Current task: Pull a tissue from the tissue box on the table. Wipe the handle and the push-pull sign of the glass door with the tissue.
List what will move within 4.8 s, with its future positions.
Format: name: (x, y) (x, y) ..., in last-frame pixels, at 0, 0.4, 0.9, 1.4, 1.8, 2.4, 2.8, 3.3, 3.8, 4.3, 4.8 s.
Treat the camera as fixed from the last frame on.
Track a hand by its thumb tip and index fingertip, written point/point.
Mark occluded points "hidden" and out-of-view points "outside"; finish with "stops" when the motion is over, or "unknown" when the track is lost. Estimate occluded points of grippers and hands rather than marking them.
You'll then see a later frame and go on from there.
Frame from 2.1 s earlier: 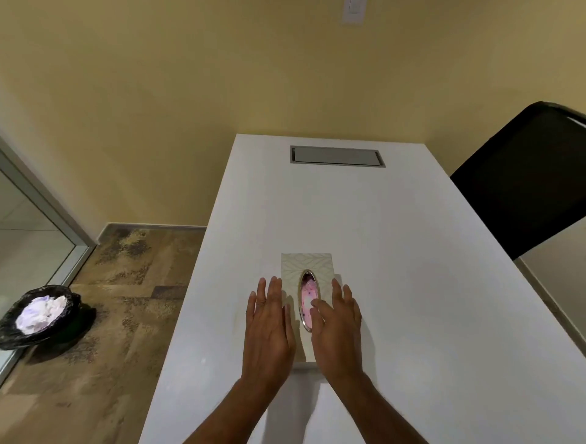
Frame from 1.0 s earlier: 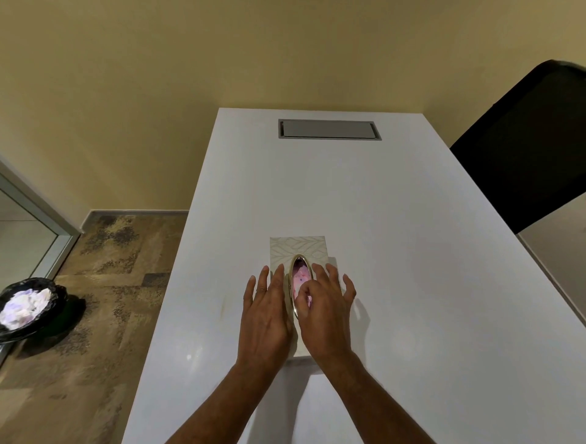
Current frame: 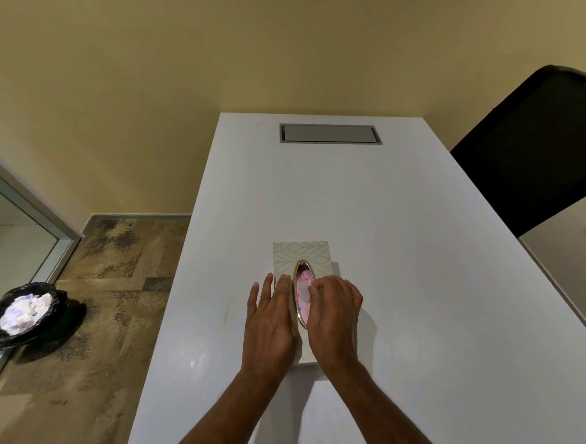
white tissue: (304, 292) (306, 292) (312, 289) (310, 287) (310, 284) (313, 271) (299, 259) outside hidden hidden hidden
left hand: (302, 307)/(287, 275) (300, 309)/(290, 278) (295, 315)/(288, 281) (300, 316)/(289, 283) (300, 311)/(289, 284) (299, 318)/(287, 283) (279, 311)/(271, 284) outside unknown
right hand: (305, 310)/(318, 296) (302, 296)/(307, 292) (324, 282)/(318, 284) (321, 278)/(317, 280) (314, 280)/(319, 274) (333, 249)/(332, 247) (309, 246)/(317, 244) outside unknown

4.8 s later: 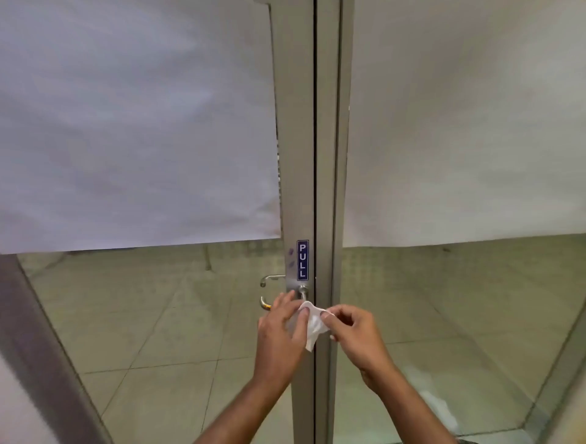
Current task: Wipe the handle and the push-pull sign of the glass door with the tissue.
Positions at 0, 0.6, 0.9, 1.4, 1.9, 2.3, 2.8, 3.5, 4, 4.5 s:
white tissue: (313, 323) (305, 271) (318, 248) (298, 253) (296, 271) (297, 270) (298, 253) (301, 263) (298, 270) (300, 248)
left hand: (306, 310)/(312, 301) (273, 257)/(266, 233) (274, 246)/(268, 223) (276, 242)/(272, 220) (275, 240)/(272, 218) (277, 234)/(273, 214) stops
right hand: (326, 317)/(322, 325) (318, 276)/(322, 273) (324, 252)/(326, 249) (298, 257)/(299, 252) (288, 283)/(289, 273) (288, 280)/(290, 274) (295, 264)/(297, 257) (303, 286)/(294, 267) (282, 301)/(291, 273) (291, 275)/(294, 251)

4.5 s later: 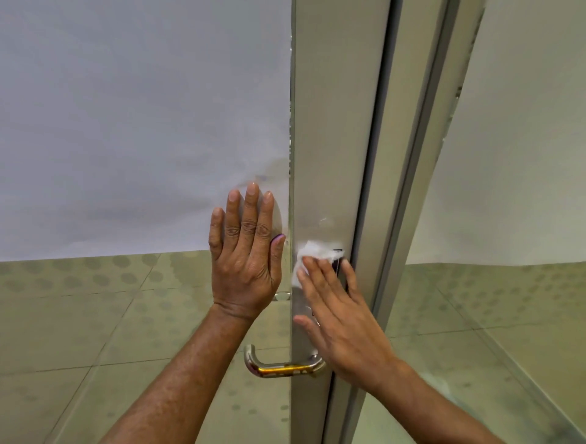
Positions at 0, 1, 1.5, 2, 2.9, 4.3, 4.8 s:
white tissue: (314, 257) (308, 283) (310, 267) (308, 281) (307, 285) (308, 294) (308, 261)
right hand: (298, 310)/(303, 263) (282, 341)/(297, 287) (322, 312)/(296, 277) (307, 297)/(298, 283) (309, 286)/(309, 273) (269, 355)/(300, 300) (260, 328)/(299, 269)

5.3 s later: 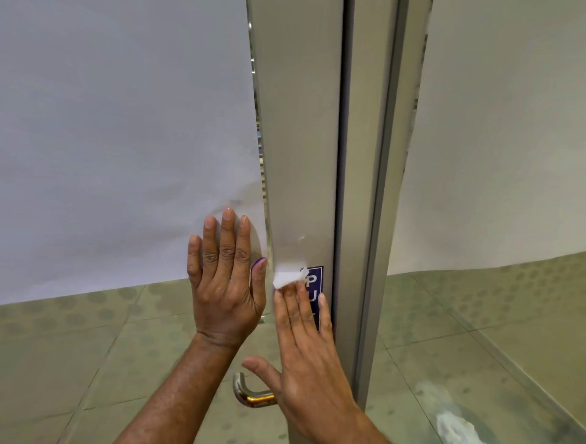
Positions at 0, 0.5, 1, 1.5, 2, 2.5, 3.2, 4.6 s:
white tissue: (289, 279) (293, 321) (294, 317) (290, 305) (287, 316) (302, 351) (304, 383) (264, 385)
right hand: (244, 356)/(280, 291) (247, 400)/(282, 333) (254, 390)/(288, 328) (273, 360)/(285, 306) (303, 343)/(287, 323) (320, 380)/(302, 357) (313, 388)/(297, 379) (265, 395)/(259, 393)

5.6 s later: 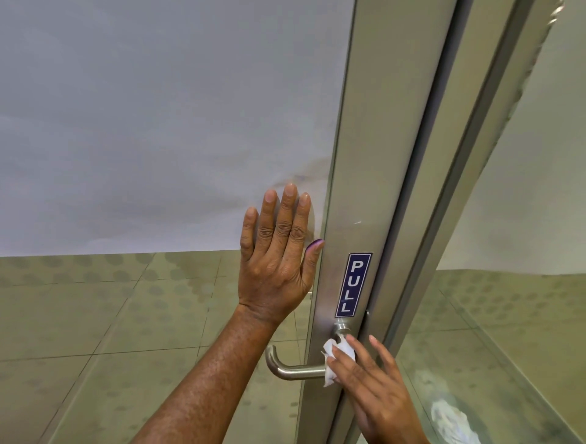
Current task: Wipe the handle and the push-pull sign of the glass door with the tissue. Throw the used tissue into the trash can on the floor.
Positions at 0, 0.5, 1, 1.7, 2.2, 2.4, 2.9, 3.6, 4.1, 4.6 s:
white tissue: (337, 357) (369, 345) (385, 380) outside outside outside outside outside outside outside
left hand: (312, 235)/(295, 195) (315, 242)/(300, 199) (407, 390)/(388, 369) outside outside outside outside outside outside outside
right hand: (351, 377)/(332, 353) (370, 359)/(376, 331) (384, 412)/(391, 352) outside outside outside outside outside outside outside

